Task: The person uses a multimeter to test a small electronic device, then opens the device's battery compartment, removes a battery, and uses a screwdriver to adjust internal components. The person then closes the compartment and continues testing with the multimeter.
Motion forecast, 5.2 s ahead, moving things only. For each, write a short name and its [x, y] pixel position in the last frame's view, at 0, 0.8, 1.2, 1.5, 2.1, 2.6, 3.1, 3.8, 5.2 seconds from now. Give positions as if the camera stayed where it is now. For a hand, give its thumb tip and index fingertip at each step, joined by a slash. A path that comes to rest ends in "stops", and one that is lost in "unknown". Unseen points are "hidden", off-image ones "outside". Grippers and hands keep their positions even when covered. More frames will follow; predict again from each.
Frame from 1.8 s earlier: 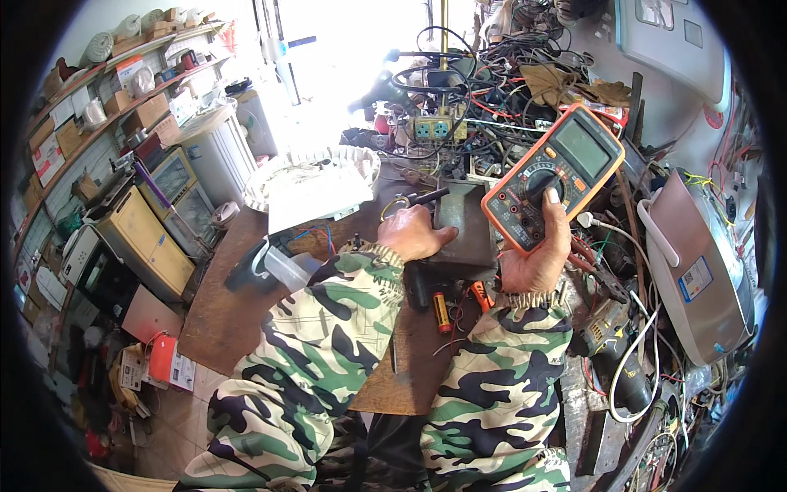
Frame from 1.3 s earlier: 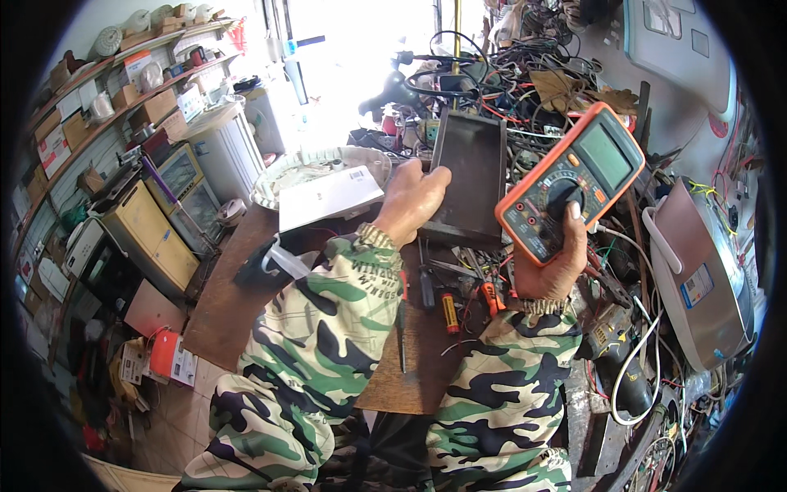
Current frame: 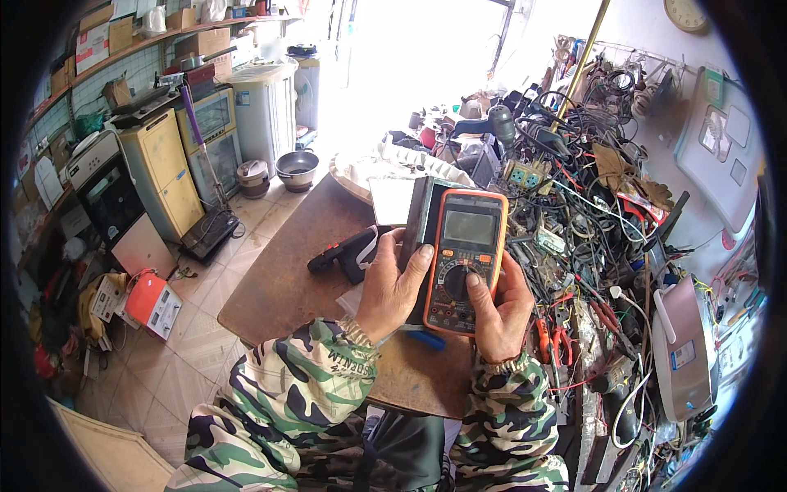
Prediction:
orange digital multimeter: [466, 262] [490, 253] [470, 266] [484, 261] [475, 286] [473, 283] [474, 283] [464, 281] [458, 283]
dark rectangular multimeter case: [424, 228] [440, 240] [435, 244] [439, 245] [454, 246] [450, 253] [452, 252] [453, 267] [443, 263]
left hand: [427, 249]/[415, 236] [430, 250]/[423, 244] [431, 252]/[425, 242] [424, 246]/[424, 241] [433, 261]/[425, 245] [432, 257]/[426, 244] [434, 257]/[426, 244] [422, 250]/[432, 243] [416, 244]/[428, 251]
right hand: [472, 275]/[489, 246] [487, 279]/[518, 251] [463, 288]/[518, 243] [478, 286]/[520, 235] [500, 278]/[533, 236] [500, 272]/[526, 229] [497, 275]/[525, 235] [482, 304]/[526, 221] [480, 290]/[510, 244]

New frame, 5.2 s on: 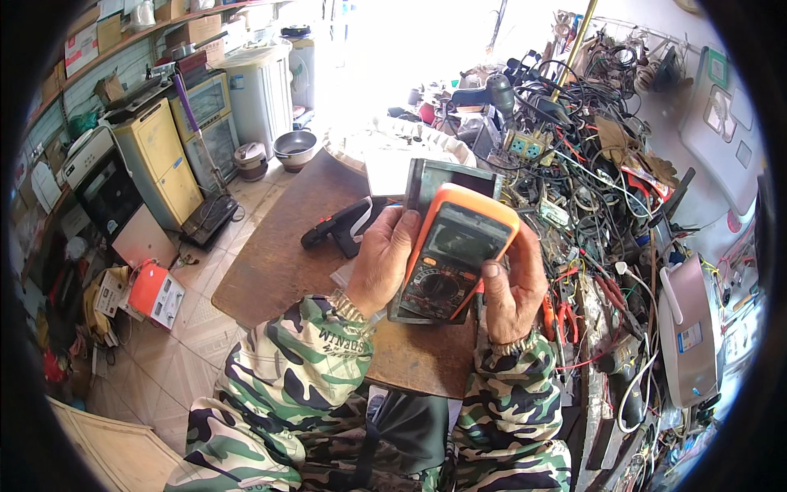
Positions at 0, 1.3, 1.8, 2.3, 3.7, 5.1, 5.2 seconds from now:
orange digital multimeter: [456, 255] [472, 263] [493, 258] [487, 236] [458, 272] [447, 297] [445, 298]
dark rectangular multimeter case: [440, 234] [462, 235] [459, 236] [445, 251] [446, 263] [446, 290] [445, 290]
left hand: [411, 213]/[425, 222] [434, 220]/[440, 216] [431, 217]/[431, 220] [430, 216]/[440, 223] [444, 244]/[441, 222] [420, 235]/[441, 219] [422, 235]/[441, 218]
right hand: [480, 262]/[511, 212] [503, 259]/[537, 226] [563, 254]/[570, 220] [557, 219]/[556, 176] [479, 263]/[505, 215] [491, 244]/[492, 211] [498, 240]/[488, 213]

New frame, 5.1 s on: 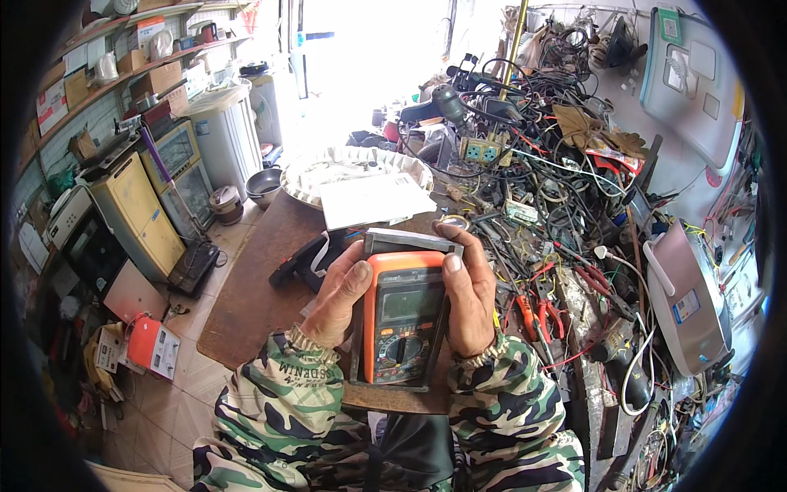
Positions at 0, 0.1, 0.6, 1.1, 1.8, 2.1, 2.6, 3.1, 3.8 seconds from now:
orange digital multimeter: [405, 319] [404, 319] [403, 321] [403, 314] [362, 283] [385, 299] [383, 308] [387, 295] [403, 292]
dark rectangular multimeter case: [403, 311] [403, 312] [402, 313] [401, 309] [377, 280] [392, 294] [385, 304] [390, 292] [405, 288]
red test lead: hidden hidden hidden hidden [515, 360] [527, 361] [513, 358] [529, 315] [580, 211]
left hand: [362, 264]/[392, 242] [364, 263]/[392, 241] [378, 262]/[396, 239] [390, 255]/[402, 252] [331, 227]/[363, 232] [354, 237]/[382, 244] [362, 250]/[377, 252] [358, 240]/[373, 245] [369, 237]/[384, 241]
right hand: [439, 260]/[441, 226] [446, 254]/[437, 229] [450, 258]/[445, 232] [450, 246]/[441, 229] [595, 218]/[588, 215] [574, 262]/[578, 261] [529, 259]/[548, 264] [537, 242]/[540, 228] [650, 124]/[650, 113]

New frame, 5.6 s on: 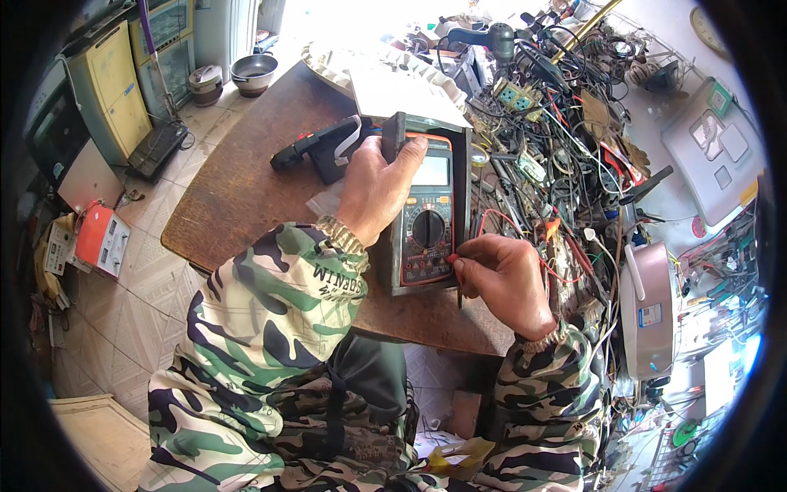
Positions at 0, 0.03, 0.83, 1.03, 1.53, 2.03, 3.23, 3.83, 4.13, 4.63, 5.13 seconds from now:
red test lead: [494, 218] [494, 218] [446, 287] [445, 287] [428, 285] [457, 332] stops
black test lead: hidden hidden hidden hidden hidden [593, 241] [490, 181] [456, 267] [471, 267] [620, 189] [466, 286]
left hand: [422, 141]/[419, 149] [422, 141]/[418, 149] [426, 149]/[416, 152] [424, 148]/[412, 151] [417, 149]/[401, 153] [412, 146]/[407, 152] [418, 151]/[410, 158] [429, 151]/[420, 153] stops
right hand: [462, 262]/[459, 258] [462, 261]/[459, 258] [475, 273]/[461, 262] [476, 274]/[462, 261] [465, 277]/[466, 273] [597, 245]/[599, 234] [503, 195]/[502, 187] [470, 269]/[461, 255] [483, 267]/[482, 250] [636, 192]/[639, 171] [478, 272]/[475, 257]

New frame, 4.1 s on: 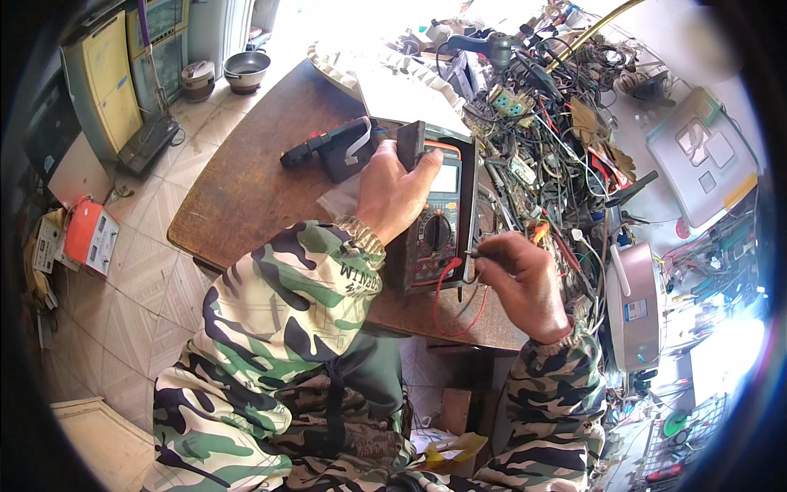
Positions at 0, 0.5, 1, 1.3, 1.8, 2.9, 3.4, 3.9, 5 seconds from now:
orange digital multimeter: [435, 218] [437, 217] [434, 216] [439, 219] [442, 220] [442, 219] [444, 209] [420, 209] [528, 145]
dark rectangular multimeter case: [438, 210] [440, 210] [437, 208] [440, 212] [442, 211] [442, 211] [445, 203] [426, 206] [541, 147]
red test lead: [455, 332] [455, 332] [455, 332] [455, 332] [455, 332] [455, 332] [443, 326] [439, 326] [479, 197]
black test lead: [471, 261] [608, 191] [467, 279] [452, 295] [447, 297] [451, 302] [456, 303] [439, 302] [483, 208]
left hand: [435, 153]/[419, 156] [433, 150]/[418, 151] [436, 151]/[417, 152] [436, 154]/[418, 156] [437, 155]/[418, 154] [440, 157]/[414, 153] [448, 160]/[426, 151] [422, 152]/[410, 151] [543, 113]/[531, 99]
right hand: [482, 261]/[481, 245] [622, 194]/[625, 175] [478, 265]/[475, 252] [460, 263]/[456, 262] [453, 263]/[456, 264] [467, 274]/[458, 267] [454, 269]/[460, 247] [511, 291]/[517, 292] [485, 239]/[493, 242]

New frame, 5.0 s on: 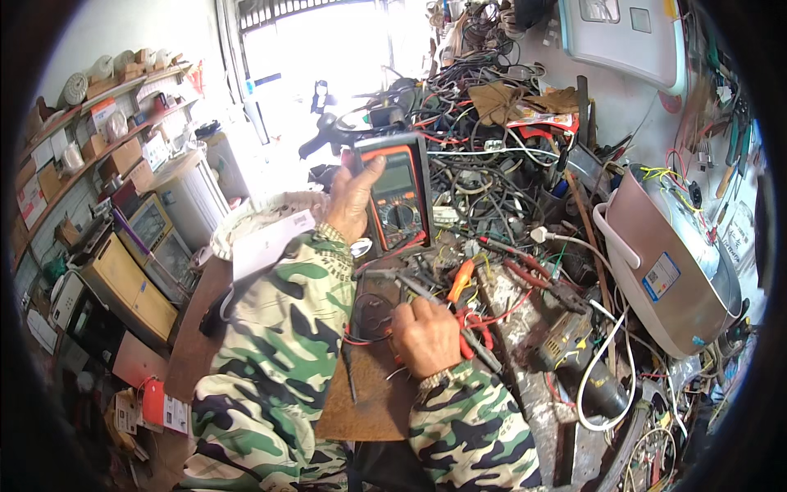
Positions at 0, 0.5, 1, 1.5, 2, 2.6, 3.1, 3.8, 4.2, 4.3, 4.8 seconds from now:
orange digital multimeter: [396, 199] [434, 196] stops
dark rectangular multimeter case: [396, 196] [437, 193] stops
red test lead: [359, 289] [418, 244] [383, 279] stops
blue cylindrical battery: hidden hidden [309, 364] [309, 364] [304, 367] [294, 367] stops
yellow and red cylindrical battery: [411, 340] [411, 340] [411, 340] [411, 340] [411, 340] [406, 342] [404, 345] [343, 462] [353, 474] [353, 479] [345, 485]
wooden drawer with reddish front: hidden hidden hidden hidden hidden hidden hidden [276, 418] [267, 450] [268, 469] [251, 476]
left hand: [379, 160]/[374, 152] [428, 169]/[423, 171] [285, 179]/[298, 159] [220, 277]/[217, 269] [274, 364]/[267, 346] [274, 364]/[271, 348] [263, 348]/[259, 337] [294, 441]/[282, 425] [288, 478]/[279, 470] outside/[277, 488] [227, 454]/[217, 438]
right hand: [400, 321]/[405, 322] [406, 328]/[412, 325] [427, 308]/[433, 312] [416, 303]/[418, 298] [311, 370]/[319, 359] [393, 323]/[410, 322] [392, 361]/[405, 343] [332, 472]/[334, 458] [338, 484]/[338, 470] [336, 488]/[337, 474] [325, 491]/[334, 480]

